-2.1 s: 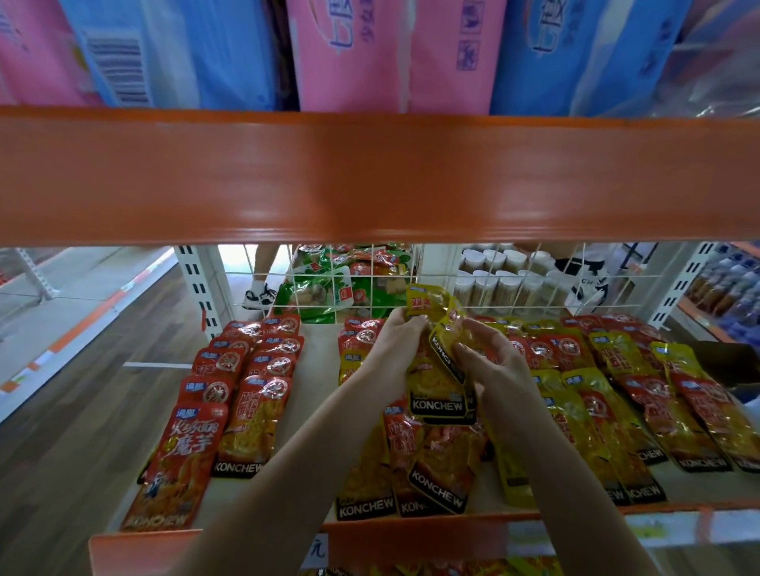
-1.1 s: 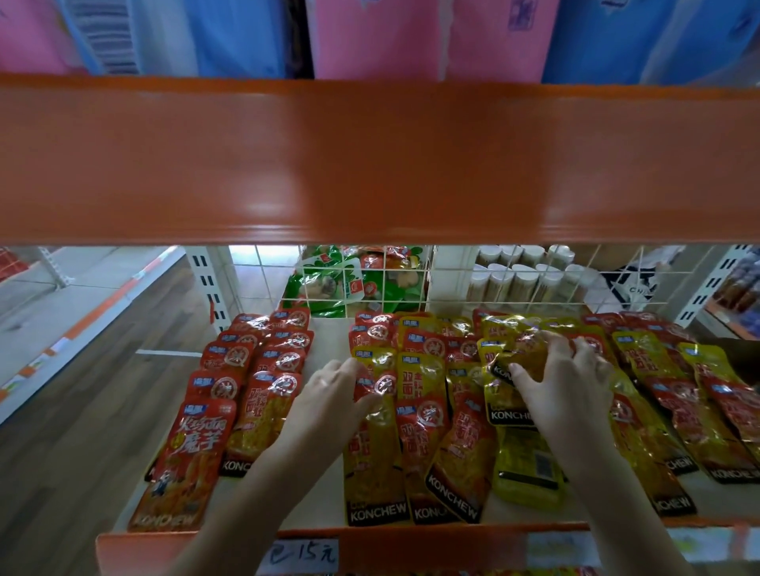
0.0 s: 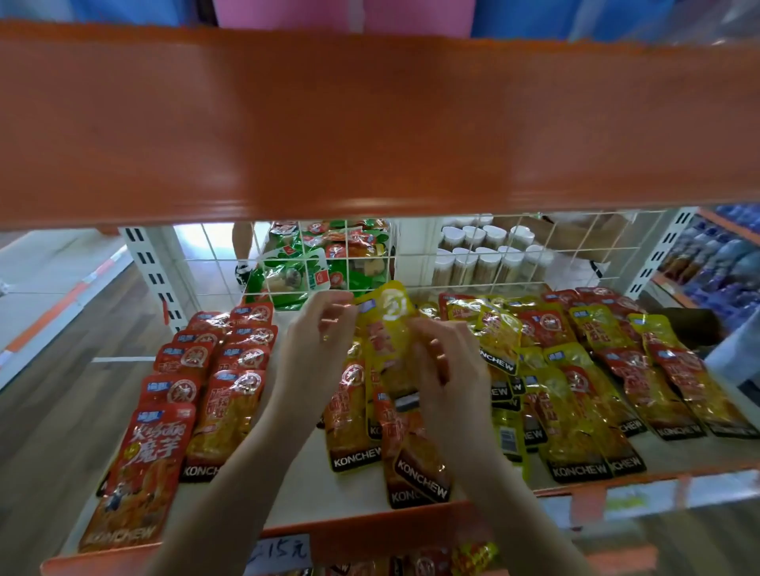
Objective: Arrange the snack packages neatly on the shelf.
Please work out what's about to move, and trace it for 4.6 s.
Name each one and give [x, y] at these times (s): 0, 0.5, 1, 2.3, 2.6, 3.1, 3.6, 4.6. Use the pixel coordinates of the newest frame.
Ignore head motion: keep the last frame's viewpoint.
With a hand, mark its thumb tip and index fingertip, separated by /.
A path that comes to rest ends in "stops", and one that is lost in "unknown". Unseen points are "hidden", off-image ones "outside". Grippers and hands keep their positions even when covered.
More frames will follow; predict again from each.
yellow snack packet: [389, 342] [476, 339] [483, 332] hidden hidden hidden hidden hidden
yellow snack packet: hidden [348, 355] [339, 356] [479, 334] [486, 334] stops
red snack packet: hidden hidden hidden [339, 348] [339, 348] [339, 348] [332, 339] [300, 338]
left hand: [350, 304]/[355, 294] [337, 354]/[332, 329] [330, 343]/[320, 328] [319, 347]/[312, 323] [325, 353]/[312, 326] [322, 350]/[325, 332] [309, 347]/[308, 332] [278, 327]/[283, 324]
right hand: [417, 345]/[408, 320] [499, 350]/[500, 333] [430, 361]/[412, 351] [497, 329]/[494, 308] [502, 342]/[505, 326] [395, 334]/[381, 324] [331, 358]/[332, 344] [299, 348]/[304, 329]

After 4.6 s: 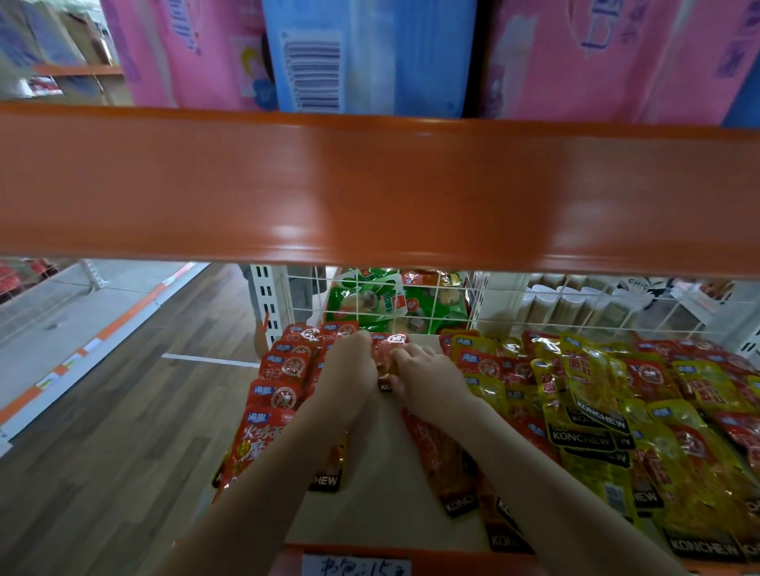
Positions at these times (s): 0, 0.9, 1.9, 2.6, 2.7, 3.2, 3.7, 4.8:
red snack packet: [388, 360] [372, 351] [370, 361] [370, 361] [370, 361] [373, 351] [376, 347] [300, 480]
left hand: [369, 347]/[373, 344] [355, 352]/[355, 332] [333, 368]/[334, 363] [335, 352]/[338, 344] [340, 365]/[342, 353] [335, 450]/[343, 378] [337, 429]/[342, 374] [311, 355]/[322, 351]
right hand: [389, 369]/[391, 352] [357, 375]/[365, 340] [305, 439]/[315, 387] [356, 401]/[356, 378] [370, 388]/[372, 366] [362, 362]/[397, 331] [392, 344]/[391, 320] [325, 456]/[325, 463]

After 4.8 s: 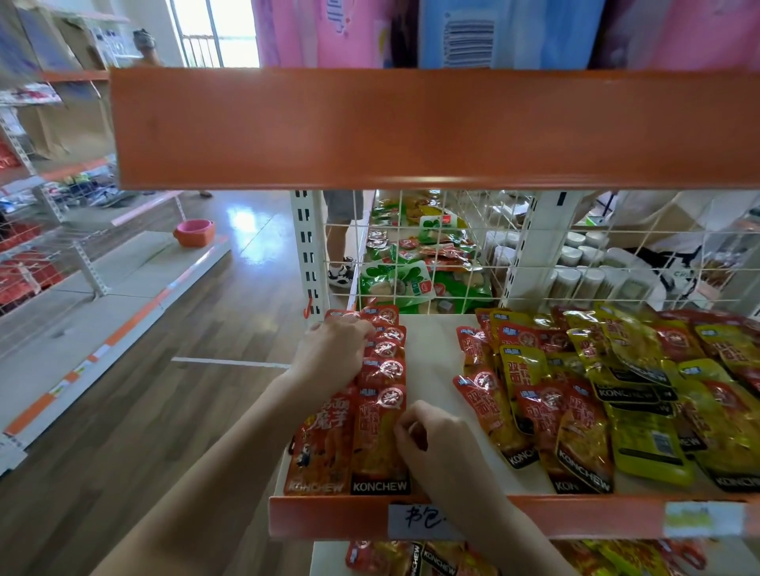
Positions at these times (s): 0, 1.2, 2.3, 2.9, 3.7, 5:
red snack packet: [495, 417] [495, 417] [479, 394] [476, 385] [431, 338] [423, 326]
left hand: [366, 332]/[373, 329] [337, 344]/[325, 327] [467, 376]/[471, 360] [444, 352]/[448, 340] [409, 333]/[408, 323] [406, 332]/[406, 326]
right hand: [395, 420]/[395, 426] [362, 378]/[363, 352] [478, 399]/[478, 396] [475, 366]/[490, 339] [438, 346]/[436, 330] [417, 355]/[415, 324]

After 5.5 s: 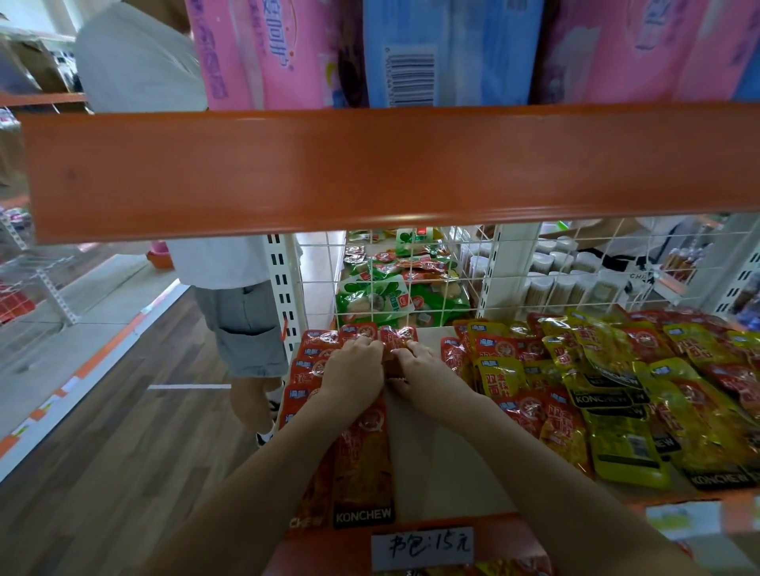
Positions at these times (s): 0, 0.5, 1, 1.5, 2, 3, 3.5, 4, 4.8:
red snack packet: [455, 359] [455, 359] [455, 359] [455, 359] [460, 366] [469, 330] [414, 348] [402, 363] [397, 361]
left hand: [377, 349]/[379, 346] [379, 352]/[380, 351] [429, 358]/[433, 348] [449, 383]/[451, 370] [456, 380]/[458, 366] [440, 341]/[458, 335] [377, 355]/[373, 337] [369, 369]/[369, 352] [370, 373]/[372, 356]
right hand: [391, 376]/[395, 346] [388, 375]/[393, 347] [460, 371]/[452, 361] [471, 406]/[469, 378] [471, 410]/[471, 396] [480, 351]/[463, 356] [409, 349]/[433, 320] [418, 364]/[414, 345] [386, 389]/[405, 349]

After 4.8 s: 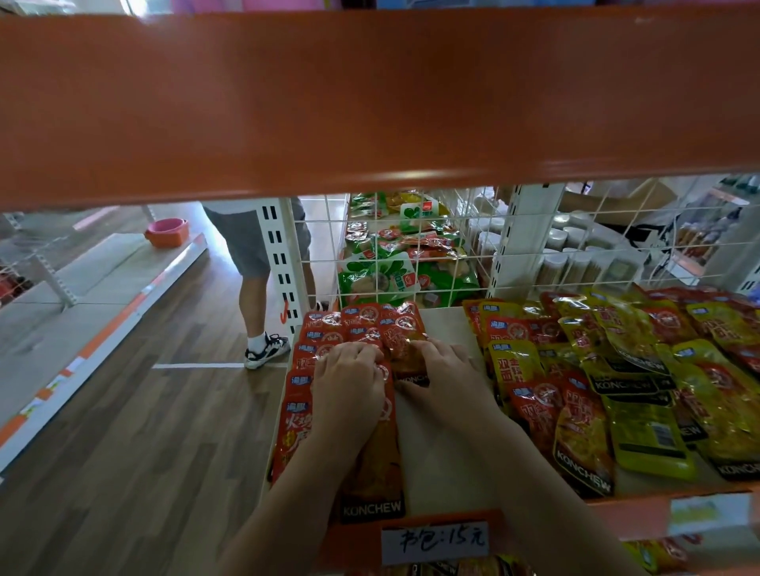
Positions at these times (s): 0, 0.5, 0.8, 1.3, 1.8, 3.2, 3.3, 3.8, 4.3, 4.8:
red snack packet: [537, 417] [537, 417] [537, 417] [537, 417] [537, 417] [542, 415] [543, 416] [542, 424] [534, 414] [512, 397]
red snack packet: [583, 436] [583, 436] [583, 436] [583, 436] [583, 436] hidden hidden hidden [582, 390] [564, 357]
left hand: [376, 358]/[378, 340] [375, 358]/[379, 340] [375, 359]/[378, 341] [373, 359]/[375, 341] [374, 358]/[377, 342] [523, 391]/[520, 370] [530, 399]/[524, 369] [506, 374]/[515, 367] [513, 388]/[498, 355] [489, 368]/[491, 354]
right hand: [393, 374]/[413, 331] [391, 375]/[416, 330] [393, 372]/[421, 328] [408, 357]/[426, 327] [418, 350]/[422, 329] [540, 397]/[537, 369] [547, 401]/[538, 371] [541, 406]/[564, 377] [576, 410]/[591, 420] [580, 356]/[580, 342]

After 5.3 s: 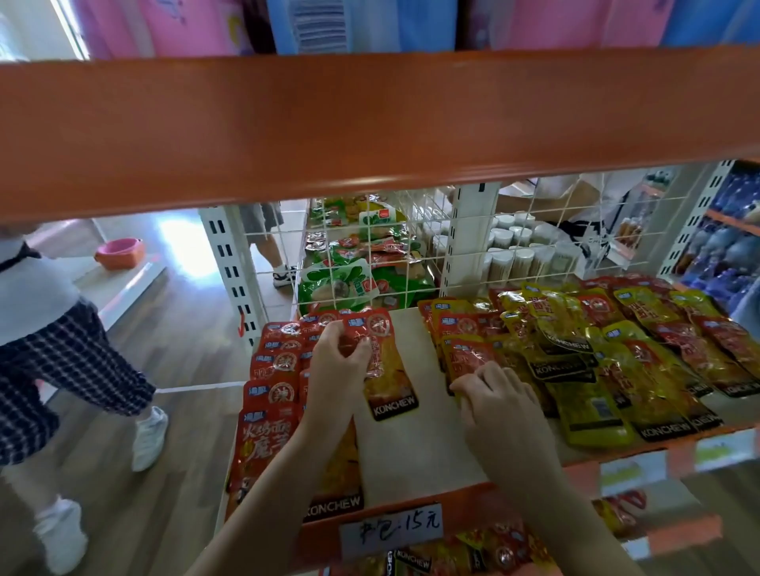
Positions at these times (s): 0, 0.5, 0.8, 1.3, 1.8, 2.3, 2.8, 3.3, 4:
red snack packet: [380, 363] [371, 359] [385, 352] [370, 369] [372, 367] [371, 368] [397, 343] stops
red snack packet: [471, 371] [476, 402] [476, 402] [476, 402] [476, 402] [476, 402] [476, 402] [482, 411] [474, 364]
left hand: [369, 332]/[369, 328] [364, 329]/[351, 314] [332, 345]/[333, 328] [337, 359]/[341, 342] [340, 366]/[345, 352] [339, 369]/[344, 356] [438, 354]/[439, 341] [439, 363]/[441, 358] [414, 334]/[422, 331]
right hand: [461, 404]/[456, 389] [372, 344]/[378, 320] [393, 338]/[401, 304] [387, 358]/[382, 334] [367, 372]/[385, 335] [367, 370]/[379, 339] [460, 352]/[455, 335] [461, 373]/[459, 356] [458, 363]/[457, 356]

